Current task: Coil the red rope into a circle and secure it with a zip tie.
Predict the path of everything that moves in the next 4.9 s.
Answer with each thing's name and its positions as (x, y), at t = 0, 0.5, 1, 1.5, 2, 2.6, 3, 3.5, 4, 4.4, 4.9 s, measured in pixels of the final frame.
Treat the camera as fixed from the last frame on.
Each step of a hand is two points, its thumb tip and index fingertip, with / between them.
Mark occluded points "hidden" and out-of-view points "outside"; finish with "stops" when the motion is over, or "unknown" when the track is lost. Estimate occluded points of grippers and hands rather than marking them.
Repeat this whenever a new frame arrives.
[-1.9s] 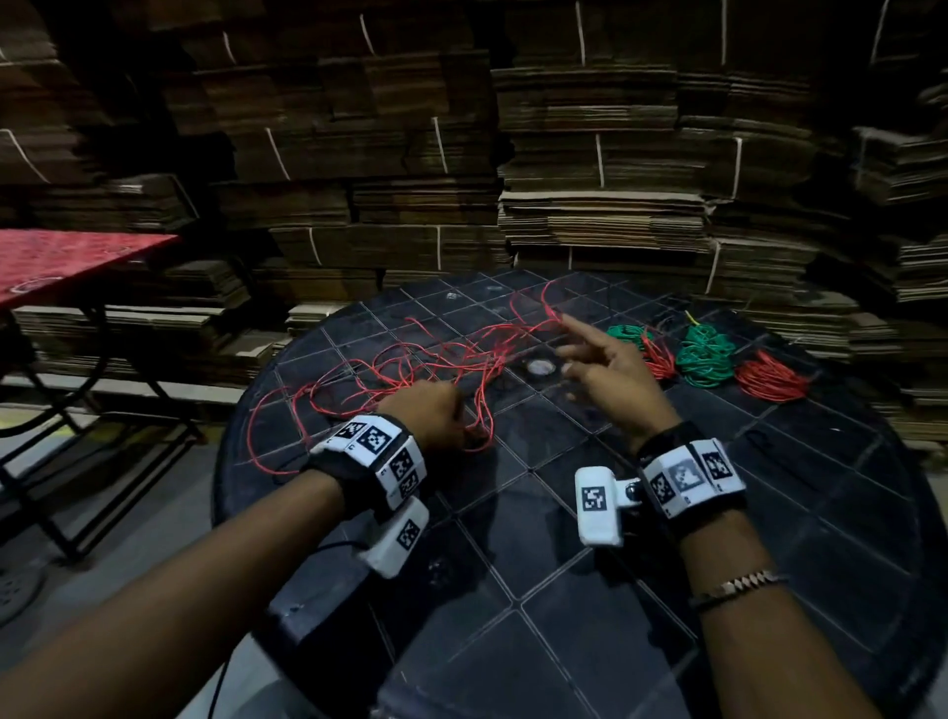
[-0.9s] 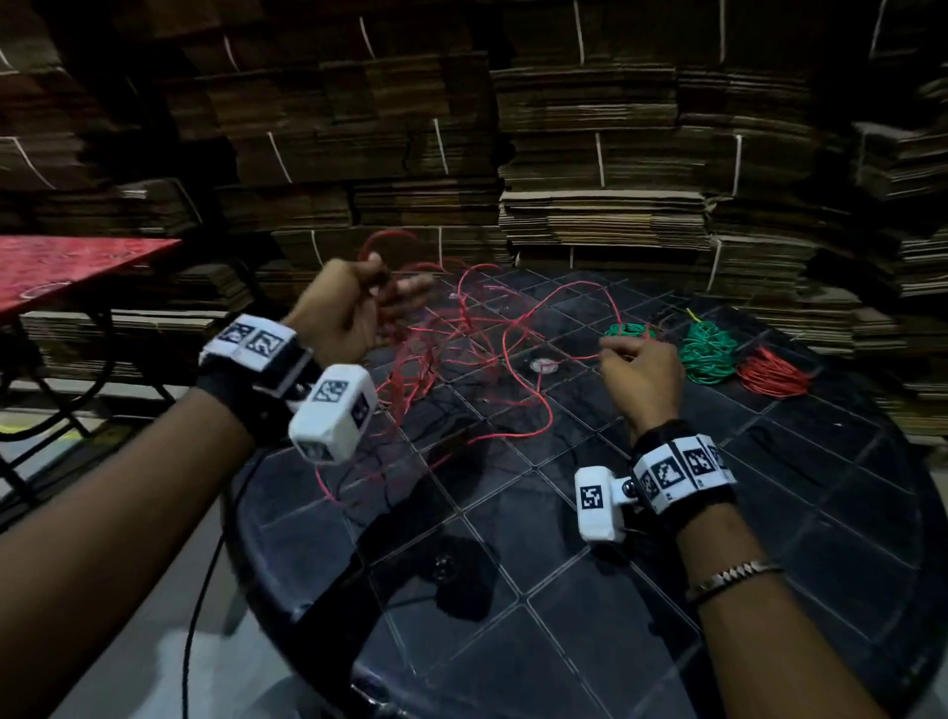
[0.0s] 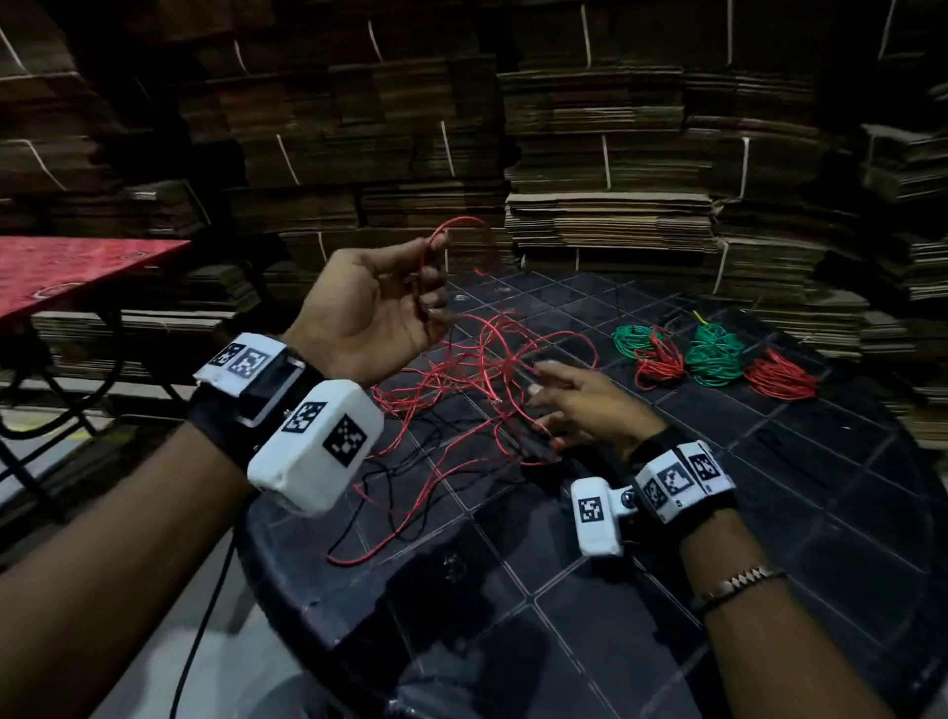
long red rope: (471, 378) (480, 376) (490, 373) (497, 378) (475, 390) (478, 400) (495, 400) (507, 426) (512, 439) (510, 446) (513, 450)
left hand: (426, 253)/(447, 251) (456, 283)/(484, 268) (450, 336)/(471, 324) (442, 340)/(445, 355) (394, 302)/(440, 313) (439, 359)/(443, 352) (276, 277)/(295, 286) (489, 445)/(466, 411) (450, 536)/(432, 510) (467, 407)/(440, 428) (450, 370)/(448, 377)
right hand: (535, 388)/(532, 364) (491, 387)/(496, 415) (546, 342)/(534, 360) (556, 372)/(542, 372) (549, 416)/(531, 422) (551, 393)/(560, 403) (617, 334)/(633, 334) (545, 403)/(555, 416) (581, 400)/(591, 411) (595, 413)/(602, 415) (582, 396)/(592, 407)

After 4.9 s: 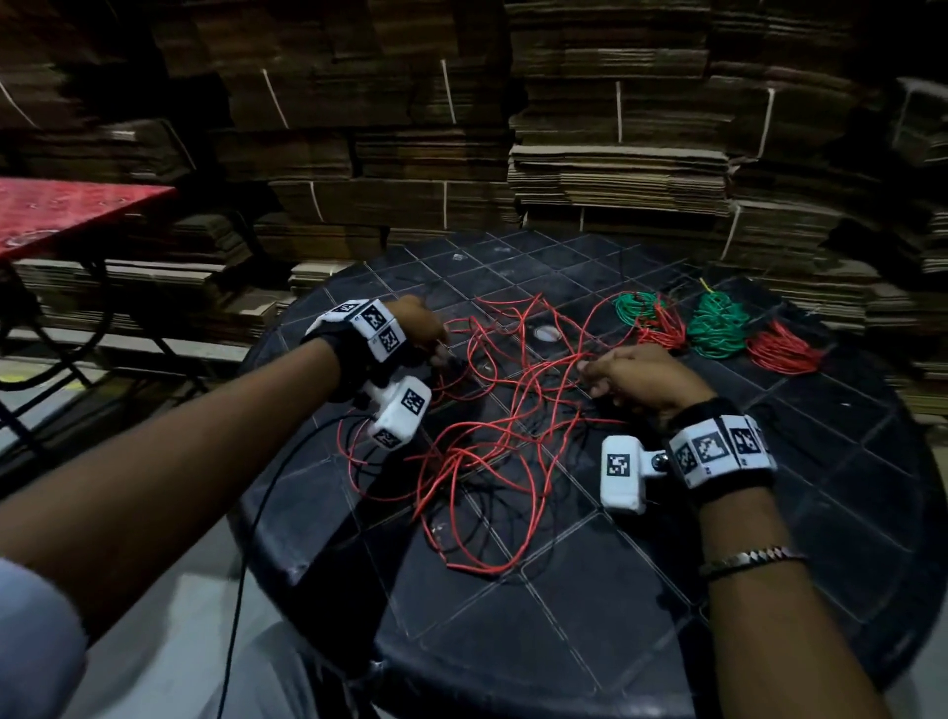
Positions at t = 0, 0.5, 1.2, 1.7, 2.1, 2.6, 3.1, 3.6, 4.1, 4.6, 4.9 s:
long red rope: (507, 418) (490, 430) (421, 353) (445, 335) (404, 314) (419, 318) (411, 327) (410, 329) (421, 328) (447, 332) (433, 333)
left hand: (444, 334)/(442, 341) (468, 273)/(451, 276) (519, 395)/(509, 405) (543, 392)/(503, 405) (499, 327)/(471, 326) (571, 341)/(565, 323) (548, 330)/(547, 333) (549, 337)/(542, 346) (542, 333)/(545, 371) (569, 362)/(555, 405) (545, 355)/(531, 384)
right hand: (579, 366)/(589, 377) (518, 437)/(528, 413) (475, 332)/(477, 339) (555, 325)/(545, 300) (591, 321)/(581, 317) (583, 329)/(583, 317) (557, 328)/(549, 365) (549, 344)/(521, 362) (580, 320)/(571, 301) (597, 310)/(589, 297) (541, 380)/(529, 374)

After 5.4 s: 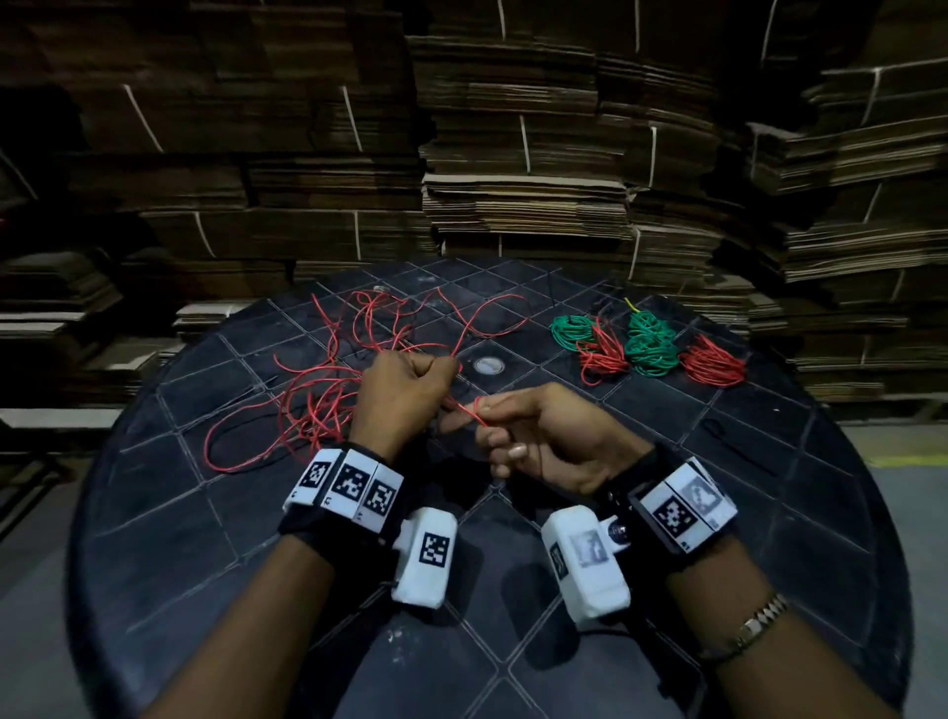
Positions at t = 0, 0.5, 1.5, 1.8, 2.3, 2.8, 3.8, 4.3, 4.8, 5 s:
long red rope: (341, 385) (347, 384) (366, 376) (363, 376) (374, 382) (382, 378) (363, 357) (370, 365) (358, 369) (359, 369)
left hand: (454, 357)/(442, 403) (458, 357)/(466, 375) (500, 348)/(491, 378) (507, 357)/(473, 380) (493, 366)/(474, 392) (518, 379)/(492, 414) (471, 343)/(448, 343) (484, 349)/(458, 376) (440, 314)/(439, 337) (455, 329)/(445, 350)
right hand: (478, 411)/(443, 428) (486, 380)/(545, 439) (528, 425)/(489, 403) (519, 378)/(496, 426) (612, 301)/(560, 289) (548, 395)/(519, 378) (639, 286)/(615, 299) (612, 328)/(596, 317) (484, 371)/(462, 430) (484, 368)/(455, 453)

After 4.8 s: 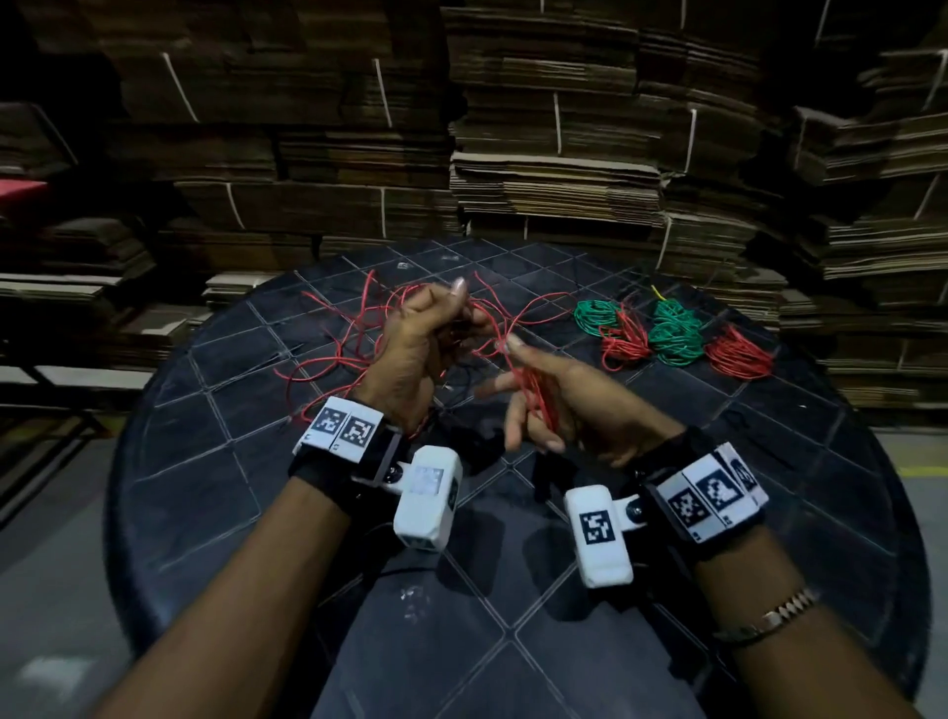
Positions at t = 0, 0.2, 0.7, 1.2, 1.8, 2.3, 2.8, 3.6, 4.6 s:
long red rope: (382, 338) (383, 338) (397, 343) (391, 355) (376, 367) (408, 355) (382, 378) (491, 328) (460, 348)
left hand: (465, 288)/(463, 311) (479, 304)/(468, 325) (493, 317)/(488, 346) (530, 339)/(519, 363) (489, 321)/(478, 336) (530, 384)/(493, 385) (519, 328)/(495, 347) (463, 302)/(459, 314) (471, 311)/(459, 284)
right hand: (506, 347)/(480, 404) (506, 344)/(473, 426) (685, 266)/(648, 277) (594, 324)/(580, 316) (566, 309)/(526, 362) (660, 280)/(617, 265) (508, 348)/(506, 374) (650, 264)/(657, 345) (478, 402)/(508, 465)

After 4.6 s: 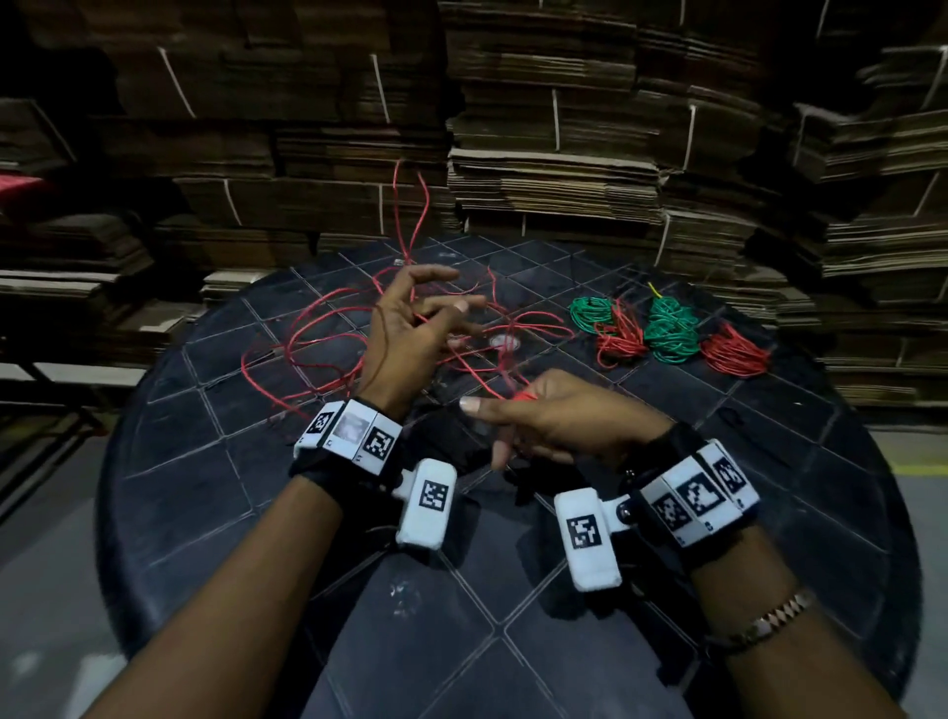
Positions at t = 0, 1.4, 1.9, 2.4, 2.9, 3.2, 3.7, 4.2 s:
long red rope: (452, 344) (465, 330) (455, 339) (494, 326) (502, 335) (496, 351) (498, 372) (500, 323)
left hand: (464, 307)/(452, 280) (504, 322)/(468, 257) (489, 301)/(456, 241) (438, 290)/(447, 278) (375, 273)/(370, 267) (390, 280)/(356, 266) (517, 317)/(539, 312) (468, 316)/(425, 302)
right hand: (469, 398)/(499, 461) (554, 324)/(552, 330) (478, 404)/(497, 424) (618, 270)/(599, 341) (600, 301)/(570, 345) (590, 312)/(545, 355) (523, 328)/(517, 423) (658, 255)/(627, 301)

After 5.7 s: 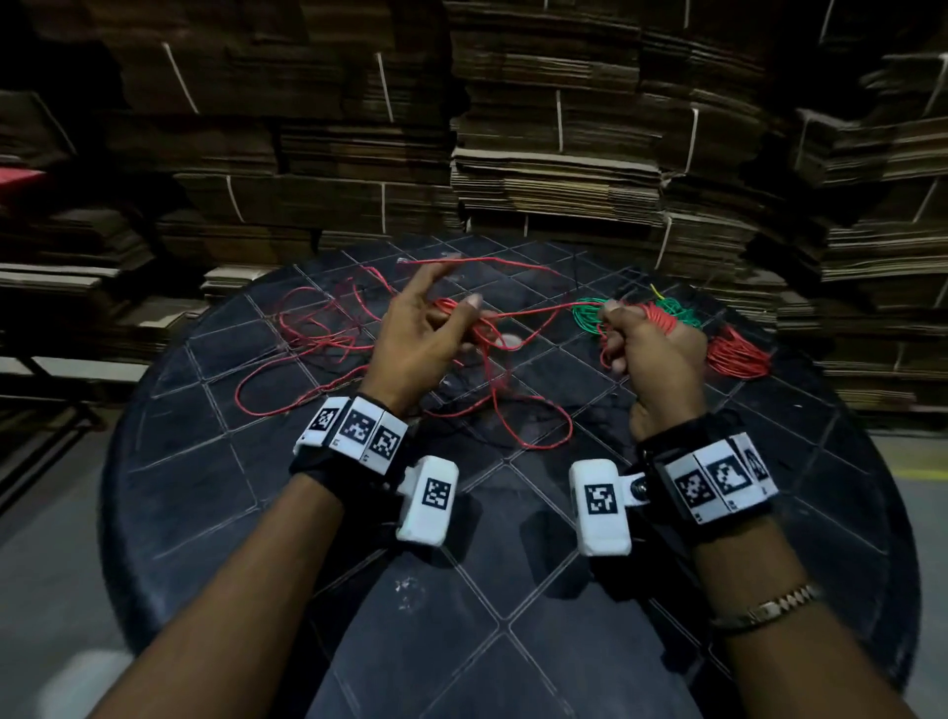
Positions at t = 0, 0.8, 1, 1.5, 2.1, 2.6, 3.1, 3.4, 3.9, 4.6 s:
long red rope: (486, 334) (494, 328) (485, 327) (548, 327) (487, 311) (483, 329) (506, 374) (551, 309) (523, 322) (554, 338)
left hand: (479, 302)/(464, 263) (420, 299)/(428, 287) (339, 290)/(336, 273) (517, 286)/(550, 309) (412, 274)/(433, 312) (483, 337)/(447, 304) (479, 350)/(470, 301) (457, 343)/(454, 329) (387, 289)/(342, 271) (537, 323)/(542, 329)
right hand: (613, 306)/(610, 318) (583, 329)/(574, 338) (593, 330)/(590, 332) (593, 303)/(568, 321) (564, 327)/(552, 349) (537, 344)/(531, 364) (512, 339)/(520, 425) (702, 256)/(683, 275) (610, 332)/(577, 331) (602, 309)/(575, 332)

